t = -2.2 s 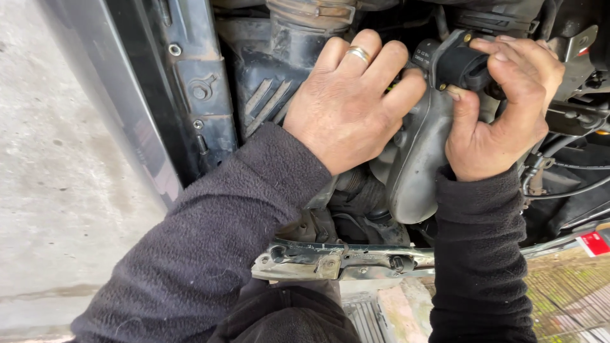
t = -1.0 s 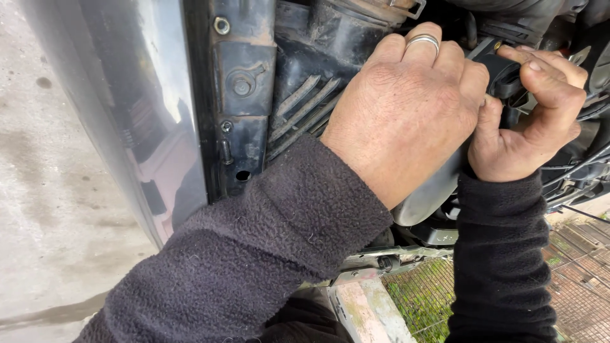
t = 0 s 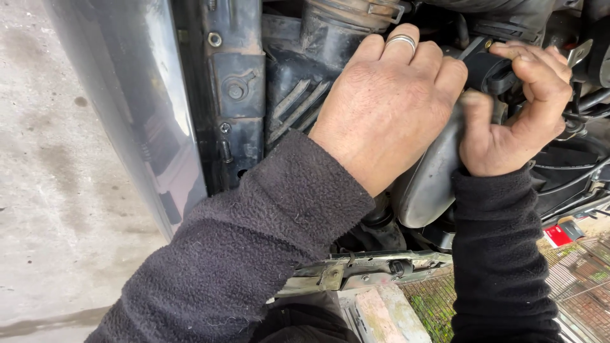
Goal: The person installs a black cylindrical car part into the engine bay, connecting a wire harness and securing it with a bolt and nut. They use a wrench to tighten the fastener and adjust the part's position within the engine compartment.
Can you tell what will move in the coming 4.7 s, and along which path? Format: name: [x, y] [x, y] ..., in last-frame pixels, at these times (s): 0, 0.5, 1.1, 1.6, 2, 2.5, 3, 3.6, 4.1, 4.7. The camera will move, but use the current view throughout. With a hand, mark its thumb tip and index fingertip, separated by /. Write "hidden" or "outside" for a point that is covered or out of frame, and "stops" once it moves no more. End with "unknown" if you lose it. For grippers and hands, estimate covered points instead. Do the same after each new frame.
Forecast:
black cylindrical car part: [481, 67] [493, 67] [497, 57] [482, 71] [486, 50] [485, 50] [489, 52] [517, 76] [507, 72] [496, 60]
orange and yellow wire harness connector: hidden hidden [470, 85] [472, 101] [452, 64] [455, 57] [458, 59] [478, 82] [476, 80] [465, 71]
left hand: [431, 94]/[430, 80] [439, 101]/[442, 82] [446, 93]/[480, 59] [457, 119]/[484, 75] [456, 120]/[492, 76] [229, 47]/[225, 13] [288, 46]/[283, 49] [529, 56]/[553, 37] [504, 53]/[526, 40] [294, 31]/[288, 20]
right hand: [466, 89]/[515, 71] [463, 91]/[511, 58] [462, 91]/[505, 56] [459, 97]/[509, 71] [469, 88]/[512, 56] [467, 84]/[510, 65] [471, 78]/[518, 59] [485, 89]/[543, 72] [481, 88]/[538, 71] [474, 84]/[523, 68]

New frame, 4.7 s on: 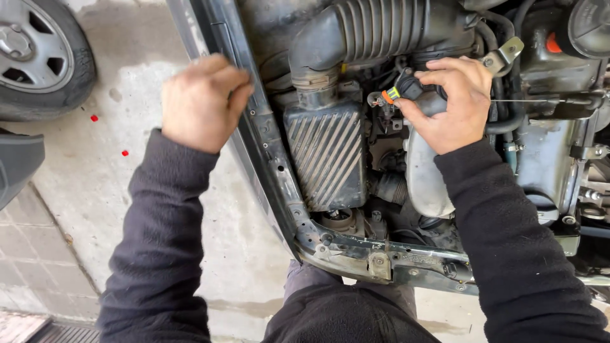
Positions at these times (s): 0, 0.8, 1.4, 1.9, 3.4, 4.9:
black cylindrical car part: [408, 86] [407, 84] [413, 97] [399, 102] [396, 98] [396, 104]
orange and yellow wire harness connector: [389, 96] [389, 96] [403, 114] [392, 119] [393, 117] [400, 123]
left hand: [247, 86]/[243, 82] [282, 104]/[276, 104] [404, 77]/[400, 77] [392, 84]/[389, 85] [386, 104]/[394, 86] [390, 101]/[400, 89]
right hand: [403, 104]/[426, 86] [403, 101]/[425, 84] [408, 114]/[422, 81] [389, 122]/[402, 80] [394, 116]/[396, 80] [381, 119]/[390, 79]

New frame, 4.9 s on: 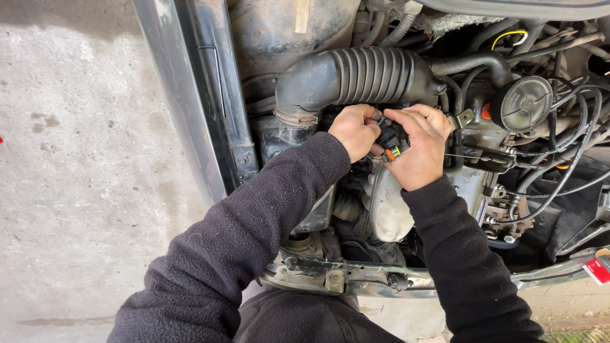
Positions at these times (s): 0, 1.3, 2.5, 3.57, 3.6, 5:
black cylindrical car part: [388, 136] [389, 132] [396, 127] [404, 120] [403, 120] [397, 119]
orange and yellow wire harness connector: [391, 154] [392, 151] [399, 146] [392, 134] [391, 134] [385, 132]
L-shaped hex wrench: [219, 80] [219, 80] [219, 80] hidden hidden [397, 99]
left hand: [374, 128]/[380, 118] [376, 134]/[384, 115] [381, 130]/[378, 121] [208, 31]/[205, 29] [211, 31]/[208, 32] [395, 104]/[401, 91]
right hand: [371, 147]/[387, 113] [375, 152]/[390, 111] [382, 148]/[394, 107] [383, 137]/[401, 100] [383, 138]/[401, 100] [380, 131]/[396, 104]

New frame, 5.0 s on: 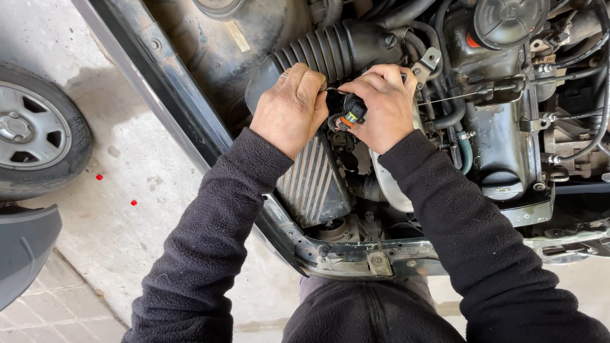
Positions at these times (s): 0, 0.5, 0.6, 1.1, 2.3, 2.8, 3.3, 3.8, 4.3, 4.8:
L-shaped hex wrench: [331, 90] [335, 92] [337, 93] hidden hidden [371, 94] [389, 81] hidden hidden hidden
left hand: [323, 96]/[318, 84] [329, 98]/[325, 87] [330, 97]/[326, 87] [348, 125]/[350, 115] [350, 124]/[364, 104] [365, 99]/[374, 82] [391, 94]/[399, 75] [390, 87]/[388, 73] [393, 61]/[390, 65] [397, 75]/[406, 64]
right hand: [345, 121]/[343, 92] [344, 119]/[342, 92] [345, 120]/[342, 93] [343, 106]/[346, 90] [340, 104]/[339, 91] [353, 110]/[355, 99] [362, 94]/[369, 84] [358, 92]/[362, 81] [357, 100]/[368, 66] [358, 91]/[370, 73]

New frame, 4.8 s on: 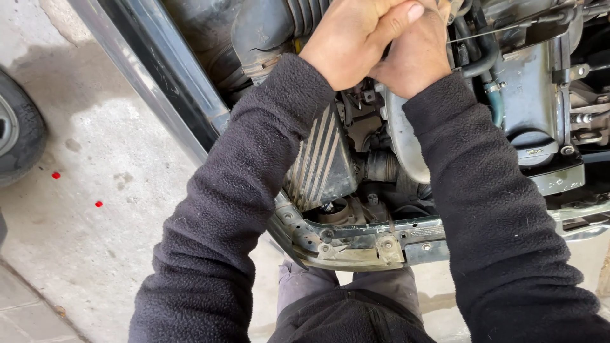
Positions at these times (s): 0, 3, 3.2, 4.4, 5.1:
right hand: [364, 54]/[378, 29] [330, 71]/[345, 39] [325, 63]/[344, 33] [343, 68]/[353, 21] [342, 65]/[361, 20]

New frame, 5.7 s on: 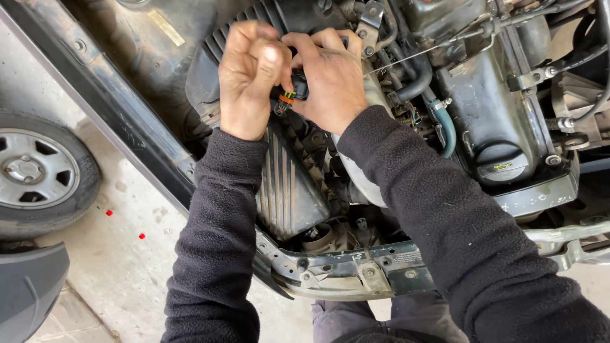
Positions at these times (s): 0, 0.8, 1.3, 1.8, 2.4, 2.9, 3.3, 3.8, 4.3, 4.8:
black cylindrical car part: [297, 86] [294, 93] [298, 92] [298, 92] [308, 91] [315, 90] [315, 86] [271, 115] stops
orange and yellow wire harness connector: [286, 99] [284, 105] [286, 107] hidden hidden hidden [310, 92] [264, 125] stops
left hand: [270, 45]/[277, 47] [283, 71]/[284, 66] [273, 58]/[277, 53] [285, 63]/[281, 44] [313, 69]/[304, 80] unknown
right hand: [293, 98]/[284, 43] [288, 108]/[280, 58] [297, 110]/[286, 56] [293, 103]/[294, 68] [305, 103]/[304, 75] [313, 102]/[314, 73] [321, 105]/[330, 75] [259, 165]/[260, 154] [215, 190]/[216, 187] [226, 190]/[225, 186]

